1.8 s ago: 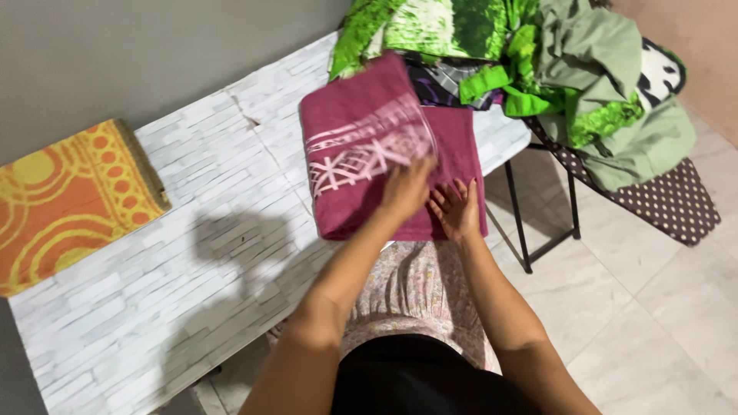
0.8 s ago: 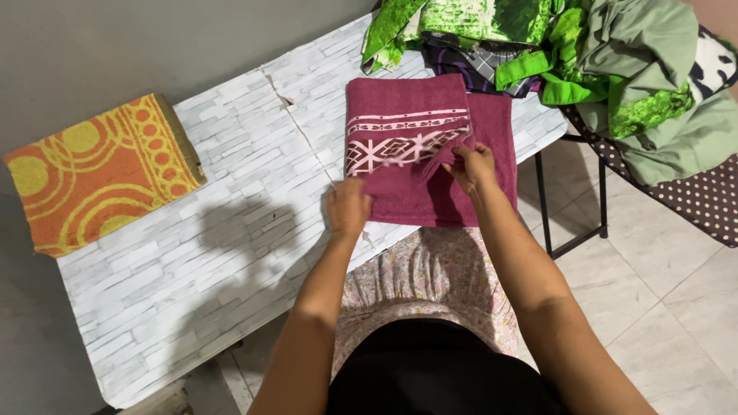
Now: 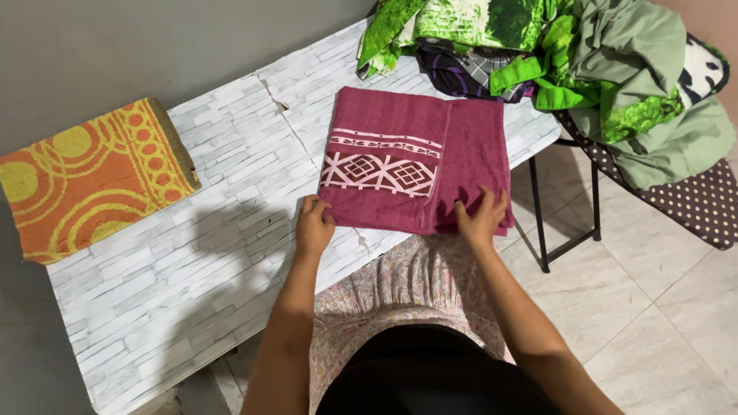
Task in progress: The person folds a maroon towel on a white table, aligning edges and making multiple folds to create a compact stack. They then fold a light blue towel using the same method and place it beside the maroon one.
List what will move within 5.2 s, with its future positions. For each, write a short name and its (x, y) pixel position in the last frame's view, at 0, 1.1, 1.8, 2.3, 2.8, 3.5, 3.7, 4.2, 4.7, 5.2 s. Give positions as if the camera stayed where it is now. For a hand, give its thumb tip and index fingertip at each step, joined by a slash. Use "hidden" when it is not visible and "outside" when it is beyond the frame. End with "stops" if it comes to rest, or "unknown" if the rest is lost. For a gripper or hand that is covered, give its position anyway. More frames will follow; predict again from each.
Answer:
maroon towel: (415, 161) (353, 151) (361, 151) (363, 186) (373, 125) (362, 146) (362, 156) (360, 157) stops
left hand: (327, 216)/(328, 208) (331, 213)/(320, 224) (289, 179)/(264, 169) (272, 172)/(268, 153) outside (310, 213)/(299, 193) (308, 231)/(299, 213) (309, 162)/(294, 145) (316, 162)/(304, 146) (304, 184)/(300, 187)
right hand: (458, 207)/(484, 190) (400, 96)/(405, 69) (378, 243)/(376, 215) (462, 191)/(451, 183) (500, 13)/outside (438, 205)/(427, 201) (439, 223)/(430, 213) (410, 164)/(405, 137) (412, 164)/(413, 151) (427, 163)/(431, 155)

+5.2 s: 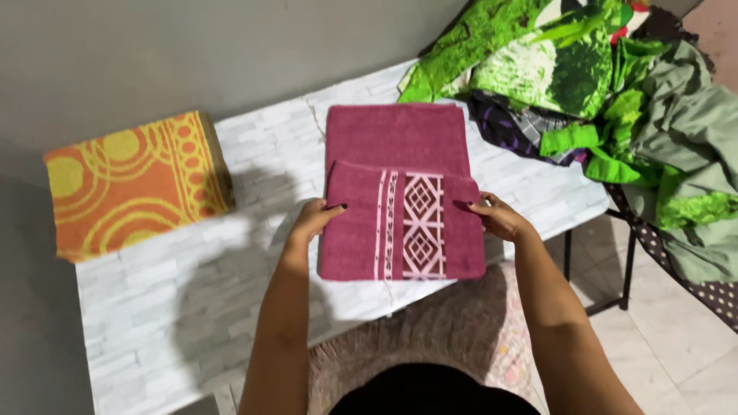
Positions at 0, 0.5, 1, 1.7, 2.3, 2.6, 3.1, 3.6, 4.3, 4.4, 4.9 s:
maroon towel: (400, 191) (405, 202) (408, 210) (406, 203) (400, 203) stops
left hand: (343, 207)/(338, 208) (340, 242)/(339, 230) (339, 258)/(334, 263) (346, 207)/(344, 202) (343, 211)/(334, 190) (345, 212)/(328, 183) (400, 231)/(395, 203) (372, 227)/(355, 203) (406, 201)/(391, 179) (421, 192)/(410, 170) (445, 177)/(438, 155)
right hand: (471, 205)/(474, 195) (478, 230)/(487, 199) (480, 254)/(485, 245) (469, 210)/(483, 202) (472, 211)/(480, 196) (474, 209)/(479, 189) (412, 231)/(414, 203) (432, 230)/(443, 202) (464, 190)/(462, 182) (468, 173)/(466, 166) (458, 155)/(466, 131)

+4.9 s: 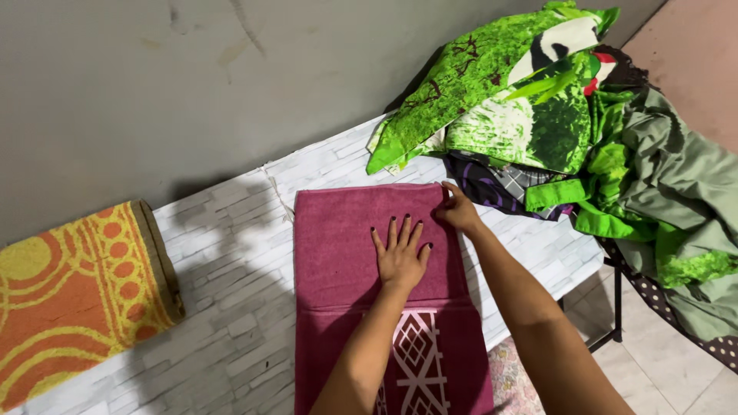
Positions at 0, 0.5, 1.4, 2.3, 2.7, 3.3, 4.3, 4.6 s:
maroon towel: (384, 302) (381, 302) (399, 304) (399, 304) (399, 304) (403, 317) (391, 284) (392, 287)
left hand: (428, 246)/(418, 222) (423, 243)/(413, 219) (373, 239)/(358, 213) (373, 371)/(363, 329) (344, 397)/(343, 352) (318, 409)/(326, 387) (321, 251)/(316, 256) (319, 251)/(313, 259)
right hand: (437, 212)/(443, 186) (445, 193)/(439, 181) (402, 251)/(407, 221) (441, 402)/(442, 351) (452, 388)/(449, 339) (485, 399)/(474, 361) (462, 254)/(461, 248) (466, 242)/(462, 246)

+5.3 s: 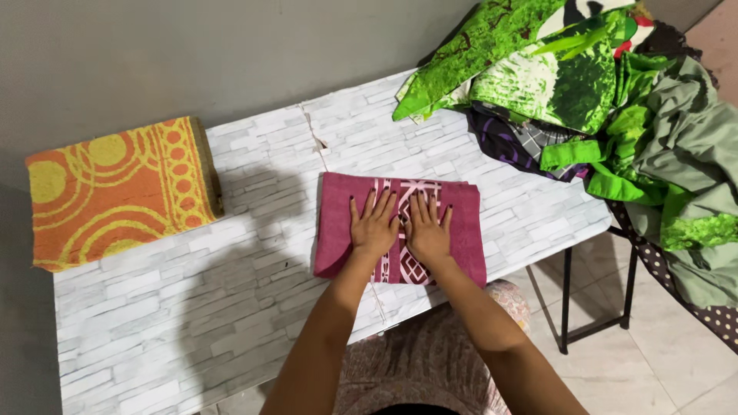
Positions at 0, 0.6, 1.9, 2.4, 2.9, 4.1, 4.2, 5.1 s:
maroon towel: (399, 229) (403, 227) (122, 149) (138, 174) (135, 188) stops
green panda-print cloth: (525, 67) (525, 67) (525, 67) (525, 67) (525, 67) (525, 67) (525, 67) (510, 61)
left hand: (398, 216)/(394, 188) (355, 220)/(331, 196) (30, 196)/(4, 190) (50, 217)/(34, 216) (103, 203)/(69, 188) (462, 242)/(456, 212) (478, 246)/(473, 215) (490, 179)/(483, 136)
right hand: (407, 219)/(415, 191) (455, 227)/(485, 204) (232, 146)/(232, 145) (234, 161)/(233, 157) (198, 190)/(188, 163) (499, 235)/(503, 216) (516, 236)/(519, 220) (537, 109)/(545, 104)

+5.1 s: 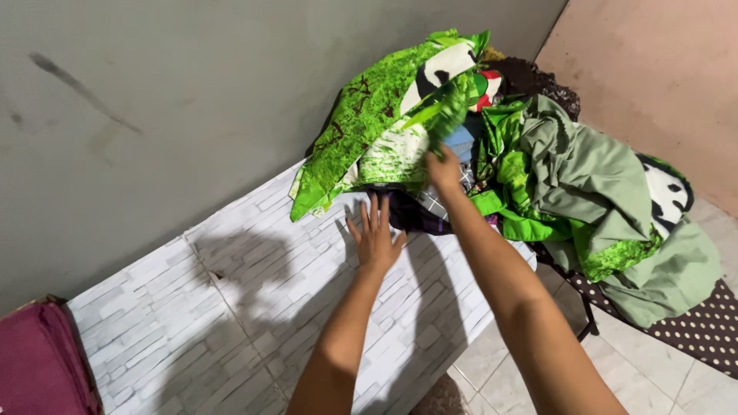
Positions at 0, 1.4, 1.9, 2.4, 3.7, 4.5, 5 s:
light blue towel: (460, 143) (456, 137) (484, 153) hidden (344, 298) (350, 307) (353, 308)
green panda-print cloth: (386, 121) (375, 107) (373, 131) hidden (375, 280) stops
left hand: (404, 235)/(384, 199) (379, 164)/(358, 142) (392, 157)/(370, 124) (299, 260)/(313, 246) (347, 306)/(341, 293) (334, 344)/(336, 346) (312, 351)/(316, 350)
right hand: (428, 153)/(434, 145) (435, 137)/(429, 144) outside unknown

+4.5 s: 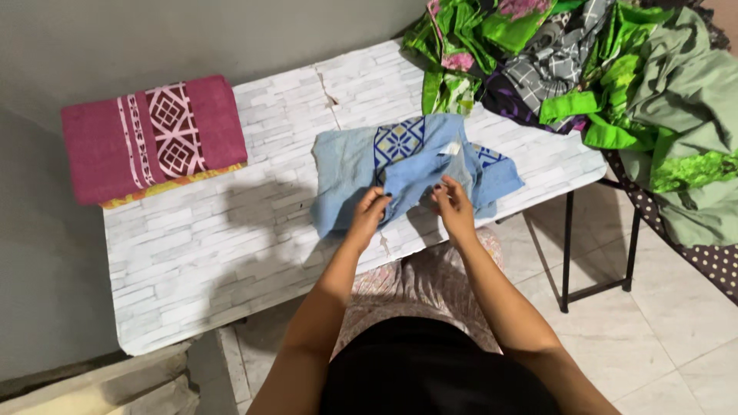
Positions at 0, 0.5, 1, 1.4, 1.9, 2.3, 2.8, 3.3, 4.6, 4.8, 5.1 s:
light blue towel: (409, 171) (410, 177) (401, 175) (422, 202) (411, 213) (434, 180) (414, 135) (406, 134) outside (392, 73) (415, 123)
left hand: (387, 197)/(387, 199) (372, 184)/(374, 186) (230, 154)/(248, 137) (288, 180)/(264, 180) (408, 202)/(385, 182) (290, 121)/(298, 118) (338, 143)/(313, 137) (355, 205)/(346, 206) outside (2, 111)/(4, 76) (110, 174)/(122, 154)
right hand: (437, 193)/(441, 179) (413, 215)/(428, 202) (568, 166)/(546, 156) (557, 183)/(555, 183) (447, 219)/(478, 195) (556, 149)/(566, 136) (555, 164)/(569, 160) (451, 203)/(466, 196) outside outside outside/(728, 155)

